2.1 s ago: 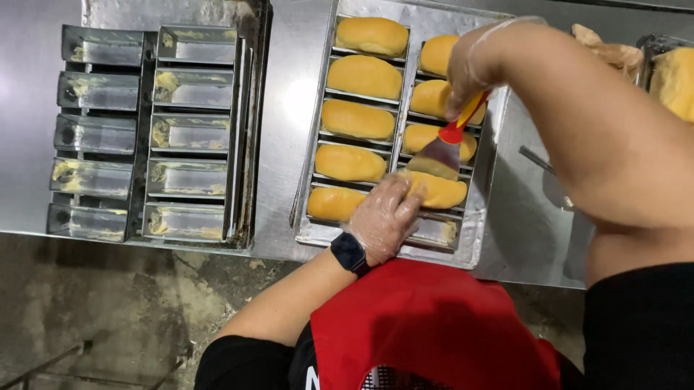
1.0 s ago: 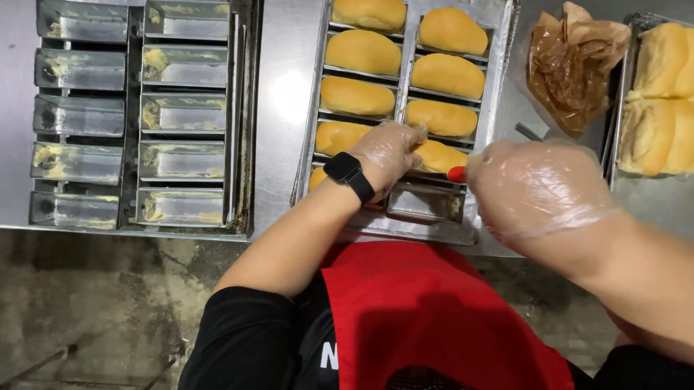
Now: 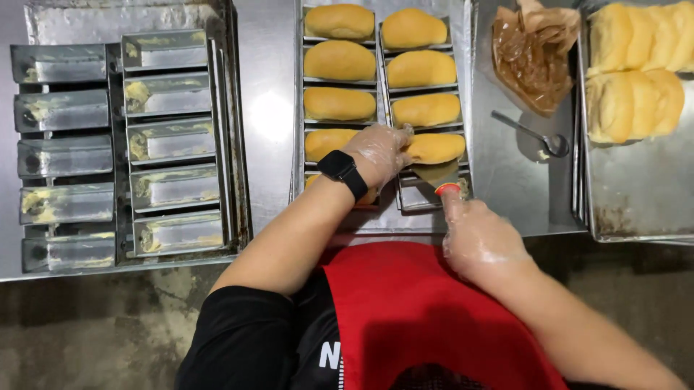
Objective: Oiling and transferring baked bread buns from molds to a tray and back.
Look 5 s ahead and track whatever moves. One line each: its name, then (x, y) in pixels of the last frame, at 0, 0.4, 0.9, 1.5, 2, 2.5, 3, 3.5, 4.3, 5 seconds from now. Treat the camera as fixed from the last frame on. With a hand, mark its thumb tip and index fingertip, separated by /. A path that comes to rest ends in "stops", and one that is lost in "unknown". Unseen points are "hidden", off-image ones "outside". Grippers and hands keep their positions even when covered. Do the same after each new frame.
red-handled metal scraper: (448, 190) (459, 198) (469, 209) (527, 168) (506, 138) (494, 133) (491, 144) (521, 116) (521, 116) (499, 144)
golden bread bun: (434, 147) (440, 140) (427, 133) (435, 139) (438, 132) (425, 131) (427, 115) (540, 151) (677, 74) outside
left hand: (408, 157)/(410, 136) (410, 162)/(415, 111) (415, 147)/(408, 112) (416, 151)/(406, 119) (422, 146)/(412, 116) (417, 144)/(409, 115) (387, 137)/(381, 97) (486, 201)/(496, 155) (378, 185)/(353, 143) (352, 195)/(333, 154)
right hand: (459, 230)/(456, 195) (465, 236)/(472, 201) (489, 242)/(473, 213) (532, 205)/(531, 166) (512, 167)/(499, 133) (512, 149)/(490, 140) (497, 172)/(497, 151) (505, 142)/(506, 107) (664, 77)/(684, 68) (459, 190)/(472, 150)

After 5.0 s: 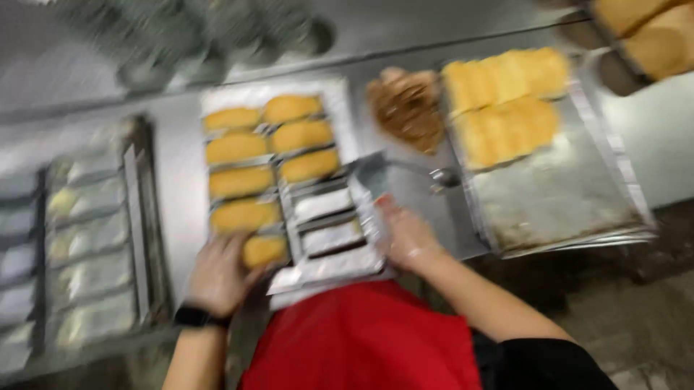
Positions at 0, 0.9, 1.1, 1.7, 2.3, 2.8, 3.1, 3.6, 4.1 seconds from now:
red-handled metal scraper: (382, 200) (384, 210) (383, 196) (339, 192) (272, 169) (237, 164) (225, 166) (224, 176) (205, 148)
ten-slot metal bread mold: (278, 179) (281, 195) (275, 197) (272, 202) (285, 196) stops
left hand: (269, 266)/(246, 231) (256, 297)/(241, 271) (311, 271)/(311, 235) (305, 243)/(304, 206) (299, 224)/(299, 201) (302, 224)/(300, 202) (304, 218)/(302, 205) (297, 222)/(298, 204) (299, 209)/(292, 184)
right hand: (381, 241)/(386, 203) (432, 224)/(430, 200) (427, 230)/(428, 200) (407, 202)/(403, 172) (326, 150)/(341, 151) (298, 153)/(324, 153) (291, 162)/(314, 159) (309, 187)/(318, 189) (304, 172)/(292, 151)

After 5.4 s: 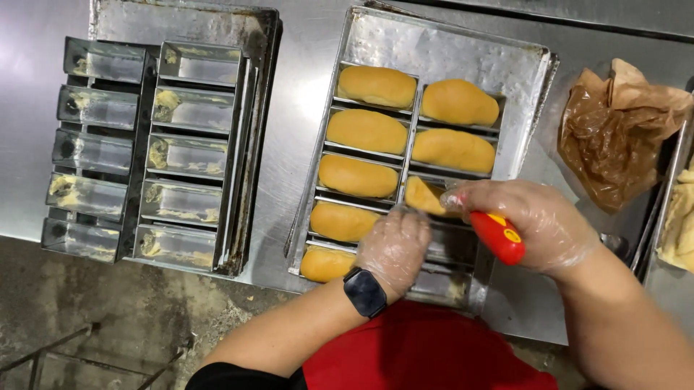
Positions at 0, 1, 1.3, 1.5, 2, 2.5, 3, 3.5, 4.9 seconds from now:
red-handled metal scraper: (477, 217) (516, 196) (478, 265) (475, 254) (448, 270) (453, 284) (416, 318) (431, 302) (586, 177)
golden bread bun: (436, 198) (436, 198) (436, 198) (436, 198) (436, 198) (460, 203) (465, 203) (461, 200) (458, 171)
left hand: (420, 243)/(427, 217) (412, 248)/(412, 235) (413, 249)/(414, 238) (414, 250)/(414, 241) (408, 243)/(406, 235) (436, 216)/(445, 193) (448, 231)/(462, 197) (443, 225)/(456, 193) (447, 207)/(452, 163)
right hand: (475, 221)/(466, 201) (523, 191)/(520, 181) (475, 271)/(465, 256) (468, 253)/(460, 240) (446, 264)/(433, 249) (444, 296)/(441, 294) (421, 331)/(409, 320) (432, 300)/(424, 286) (600, 155)/(595, 143)

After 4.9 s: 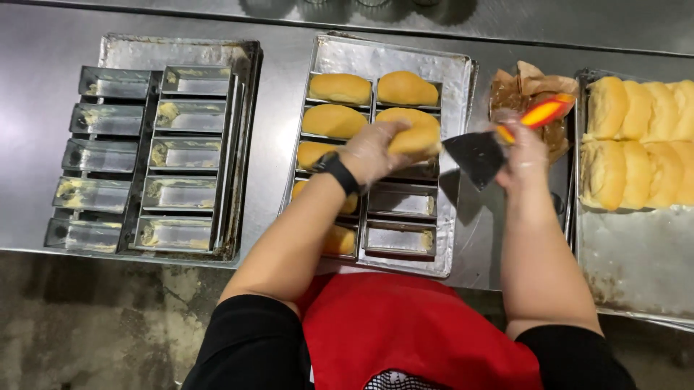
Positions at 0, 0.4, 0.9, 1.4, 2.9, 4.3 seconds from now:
red-handled metal scraper: (503, 134) (428, 183) (478, 194) (535, 206) (319, 177) (330, 164)
golden bread bun: (413, 138) (374, 146) (488, 166) (690, 163) hidden hidden
left hand: (407, 158)/(407, 126) (358, 125)/(369, 113) (479, 196)/(474, 151) (428, 179)/(410, 134) (306, 241)/(298, 209) (308, 232)/(296, 214)
right hand: (509, 120)/(506, 115) (423, 177)/(424, 175) (471, 192)/(508, 148) outside (336, 188)/(334, 172) (342, 170)/(341, 158)

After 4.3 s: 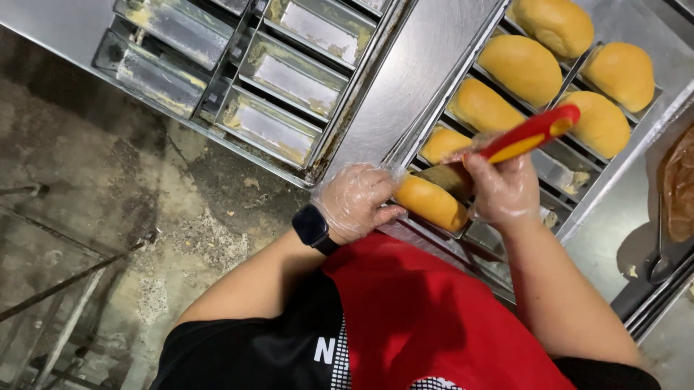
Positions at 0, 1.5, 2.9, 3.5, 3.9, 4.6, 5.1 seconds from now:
red-handled metal scraper: (477, 159) (426, 251) outside outside outside (497, 136) (476, 171)
golden bread bun: (429, 203) (429, 203) outside outside hidden hidden hidden
left hand: (399, 215)/(397, 189) (398, 188)/(395, 182) (571, 286)/(627, 222) (473, 187)/(482, 112) (433, 188)/(451, 142) (414, 182)/(407, 141) (414, 183)/(414, 148)
right hand: (470, 161)/(481, 147) (416, 248)/(421, 245) outside outside outside (490, 142)/(499, 129) (488, 210)/(477, 177)

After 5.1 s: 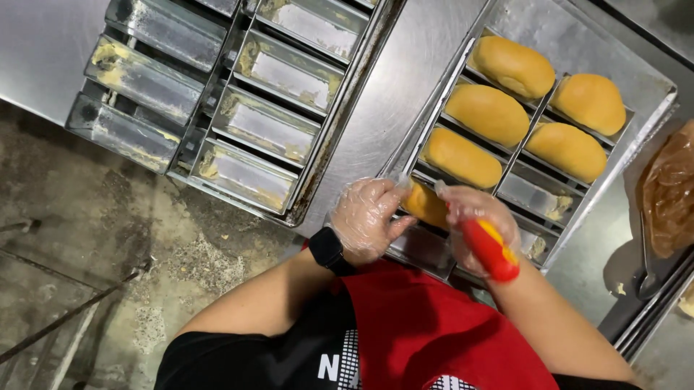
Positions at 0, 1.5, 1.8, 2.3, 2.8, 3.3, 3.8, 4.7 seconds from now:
red-handled metal scraper: (468, 222) (469, 240) (482, 206) (454, 269) (492, 205) outside outside (544, 184)
golden bread bun: (427, 204) (427, 204) (427, 204) (463, 189) (450, 222) outside (687, 359) outside
left hand: (409, 222)/(407, 188) (407, 187)/(425, 175) (404, 184)/(424, 168) (404, 186)/(424, 166) (408, 206)/(431, 191) (427, 259)/(444, 207) (431, 248)/(437, 211) (417, 256)/(428, 217)
right hand: (483, 255)/(470, 224) (462, 236)/(466, 233) (474, 205)/(487, 198) (432, 270)/(441, 274) (460, 243)/(487, 196) (660, 285)/(685, 276) (664, 340)/(693, 358) (553, 183)/(591, 177)

